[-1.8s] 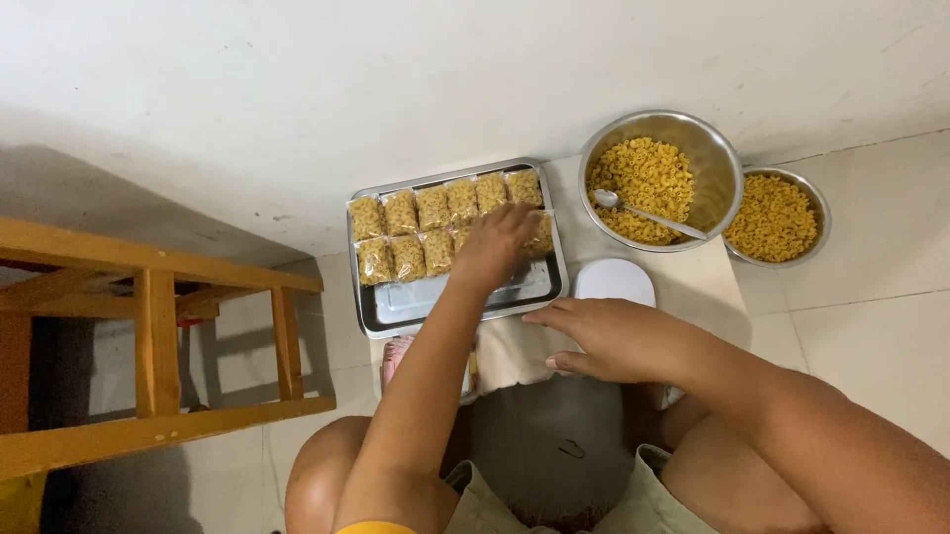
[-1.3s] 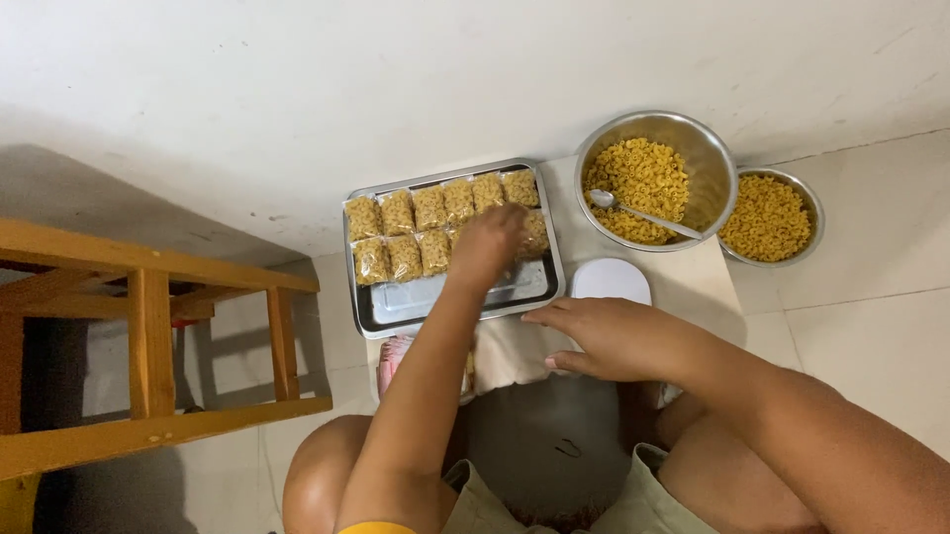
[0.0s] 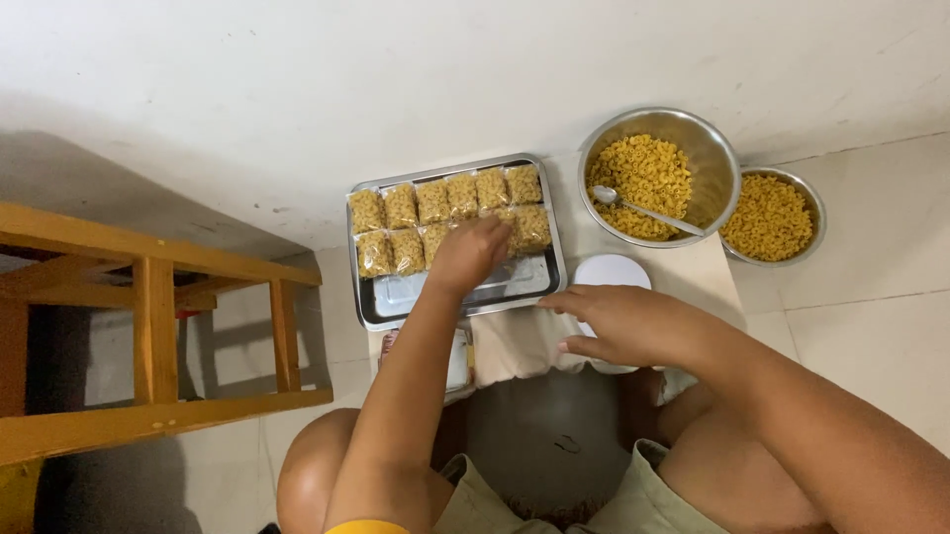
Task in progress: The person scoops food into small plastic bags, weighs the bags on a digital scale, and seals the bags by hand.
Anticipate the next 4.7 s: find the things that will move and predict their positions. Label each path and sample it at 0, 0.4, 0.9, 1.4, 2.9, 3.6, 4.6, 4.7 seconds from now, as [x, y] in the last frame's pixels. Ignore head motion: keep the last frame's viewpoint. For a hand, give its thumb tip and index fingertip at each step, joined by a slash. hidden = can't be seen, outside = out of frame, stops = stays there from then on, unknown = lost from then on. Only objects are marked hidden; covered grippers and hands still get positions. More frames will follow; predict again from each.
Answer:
small clear zip bag: hidden hidden hidden hidden [523, 286] [516, 264] stops
left hand: [503, 245]/[504, 241] [489, 276]/[499, 283] [554, 242]/[554, 230] [497, 271]/[504, 256] [540, 297]/[539, 275] [548, 279]/[551, 273] [533, 274]/[535, 278] [533, 277]/[532, 277]
right hand: [564, 341]/[546, 304] [574, 346]/[559, 308] [564, 380]/[554, 348] [574, 375]/[558, 339] [555, 289]/[559, 285] [553, 282]/[557, 277] [545, 294]/[540, 269] [550, 290]/[541, 269]

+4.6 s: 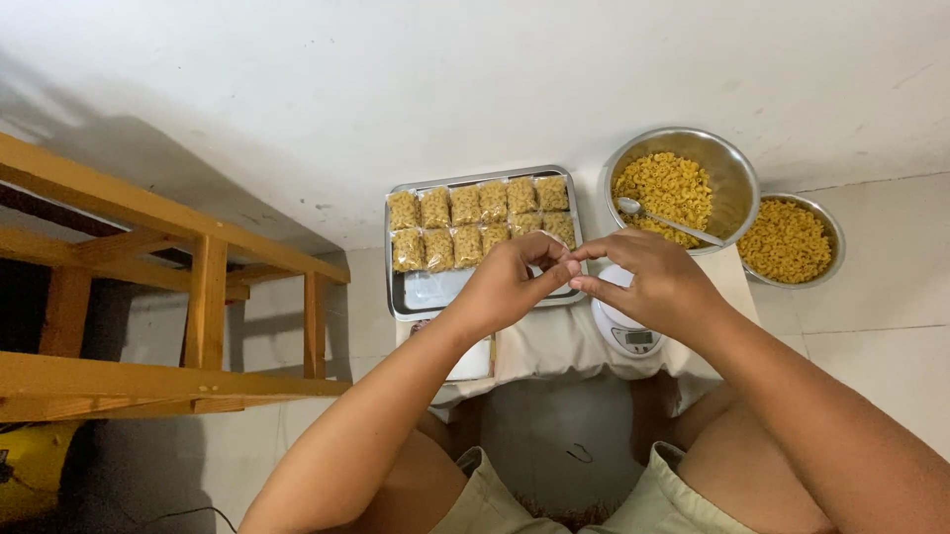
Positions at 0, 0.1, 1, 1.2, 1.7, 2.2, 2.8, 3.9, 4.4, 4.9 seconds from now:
small clear zip bag: [552, 255] [552, 255] [556, 271] [559, 293] [562, 293] [561, 284] [560, 286] [545, 244] [531, 232] [519, 228]
long metal spoon: [669, 224] [669, 224] [669, 224] [669, 224] [669, 224] [669, 224] [669, 224] [669, 224] [664, 214] [738, 169]
left hand: [569, 260]/[569, 266] [568, 264]/[566, 265] [589, 304]/[569, 240] [586, 327]/[584, 249] [589, 323]/[587, 263] [583, 314]/[587, 250] [587, 310]/[589, 261] [562, 264]/[554, 219] [545, 251]/[537, 213] [537, 237]/[533, 210]
right hand: [578, 282]/[574, 258] [582, 279]/[575, 259] [596, 257]/[591, 257] [594, 274]/[588, 282] [593, 274]/[582, 272] [611, 287]/[586, 293] [609, 291]/[580, 291] [703, 204]/[689, 180] [688, 223]/[705, 213] [769, 175]/[754, 178]

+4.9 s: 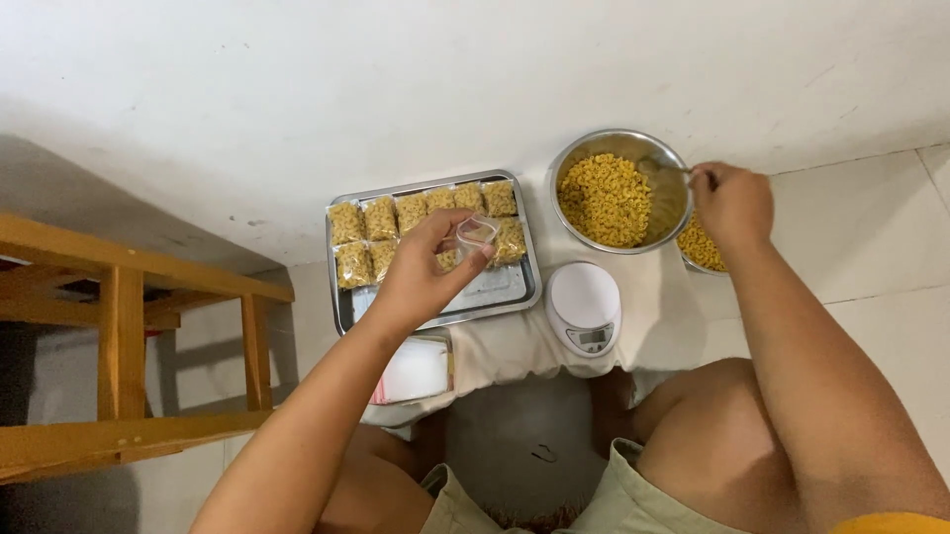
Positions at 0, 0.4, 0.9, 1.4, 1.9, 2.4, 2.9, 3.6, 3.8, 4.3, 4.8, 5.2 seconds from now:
small clear zip bag: [469, 240] [462, 229] [442, 213] [450, 218] [449, 216] [451, 220] [449, 216] [448, 218] [447, 219] [450, 222] [455, 226] [477, 239]
long metal spoon: [675, 169] [663, 204] [665, 168] [661, 217] [631, 181] [665, 202] [635, 185] [653, 197] [659, 195] [663, 195] [662, 191] [642, 166]
left hand: [488, 249]/[482, 220] [482, 240]/[465, 212] [463, 227]/[445, 201] [472, 230]/[453, 203] [470, 229]/[450, 203] [474, 231]/[456, 206] [469, 228]/[452, 204] [468, 231]/[451, 202] [467, 231]/[450, 205] [470, 236]/[454, 205] [475, 239]/[462, 208] [490, 247]/[482, 215]
right hand: [703, 174]/[690, 177] [662, 199]/[660, 204] [688, 172]/[683, 169] [659, 212]/[659, 220] [648, 186]/[641, 182] [667, 195]/[669, 200] [646, 179]/[641, 179] [672, 192]/[667, 195] [684, 190]/[678, 190] [694, 188]/[691, 192] [700, 184]/[696, 186] [693, 154]/[679, 156]

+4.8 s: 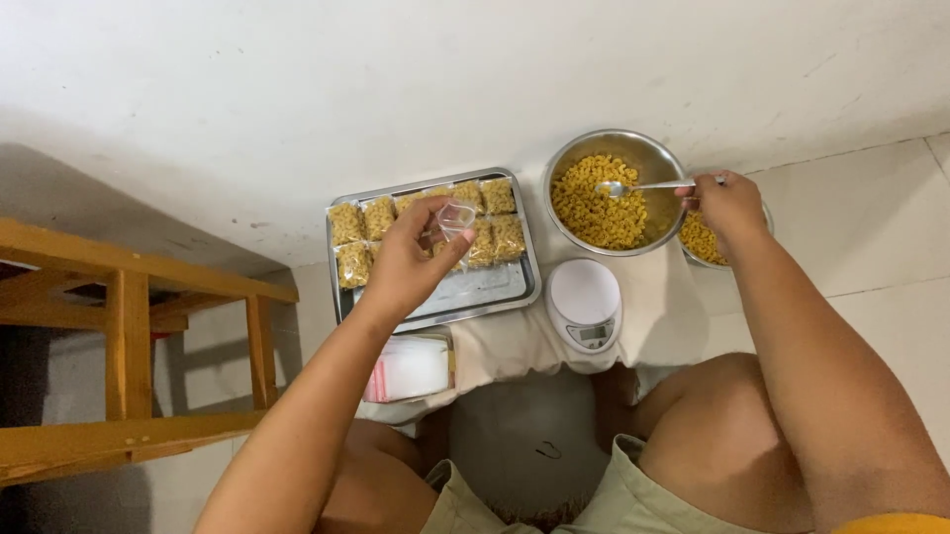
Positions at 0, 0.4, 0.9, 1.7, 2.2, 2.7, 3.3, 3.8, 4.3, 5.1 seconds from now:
small clear zip bag: [451, 224] [473, 237] [487, 236] [480, 241] stops
long metal spoon: [661, 185] [638, 160] [570, 193] [646, 189] [649, 189] [652, 165] [574, 189] [642, 165] [641, 188] [638, 187]
left hand: [472, 236]/[458, 206] [487, 244]/[479, 213] [500, 252]/[490, 220] [494, 252]/[485, 219] [492, 252]/[484, 219] [494, 254]/[482, 220] [498, 254]/[488, 215] [494, 253]/[486, 216] stops
right hand: [699, 177]/[696, 179] [690, 147]/[676, 149] [621, 172]/[609, 186] [680, 174]/[670, 179] [687, 173]/[674, 179] [700, 152]/[680, 157] [624, 171]/[610, 176] [680, 148]/[667, 154] [671, 178]/[658, 181] [677, 175]/[662, 180]

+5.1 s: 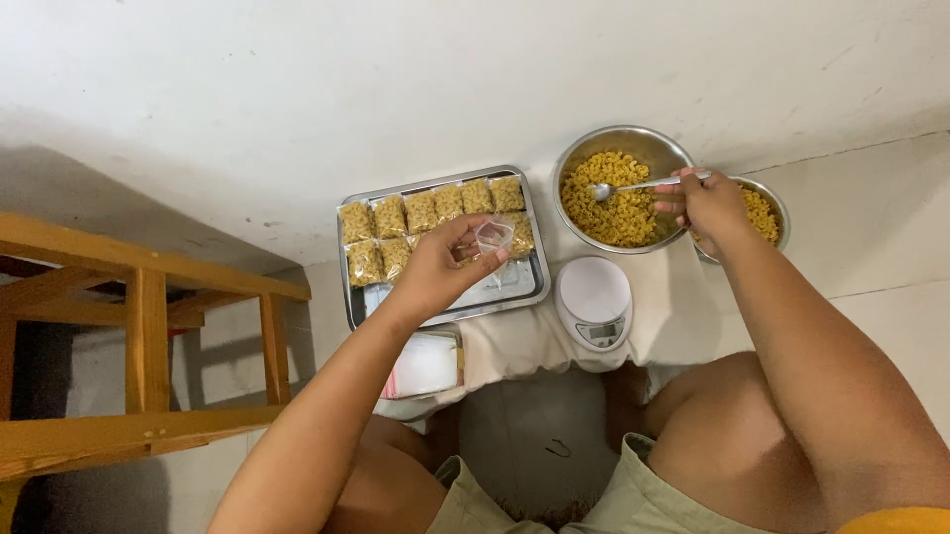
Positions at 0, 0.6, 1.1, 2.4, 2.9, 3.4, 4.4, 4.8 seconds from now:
long metal spoon: [649, 184] [638, 160] [579, 192] [648, 185] [649, 166] [608, 170] [645, 184] [645, 187]
right hand: [689, 171]/[673, 176] [690, 145]/[672, 148] [629, 173]/[614, 181] [688, 172]/[673, 176] [698, 149]/[678, 154] [666, 141]/[645, 152] [672, 170]/[658, 176] [685, 171]/[667, 176]

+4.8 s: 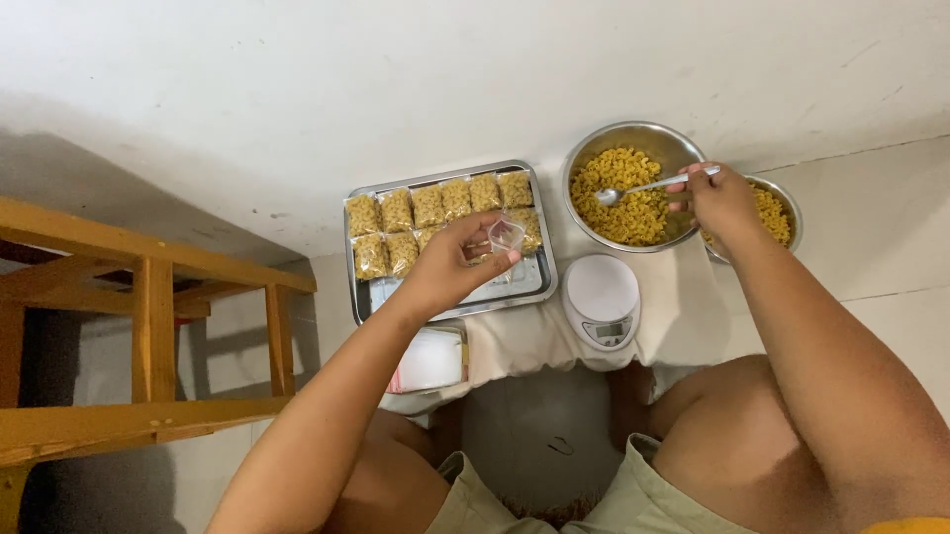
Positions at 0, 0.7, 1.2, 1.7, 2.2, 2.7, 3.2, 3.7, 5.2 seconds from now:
long metal spoon: [656, 184] [655, 184] [650, 187] [658, 187] [657, 177] [617, 166] [638, 162] [652, 188] [608, 171]
right hand: [698, 169]/[680, 173] [697, 167]/[683, 172] [686, 169]/[671, 176] [697, 168]/[682, 176] [706, 157]/[685, 166] [680, 142]/[656, 149] [687, 144]/[667, 148] [687, 171]/[670, 178] [669, 145]/[644, 156]

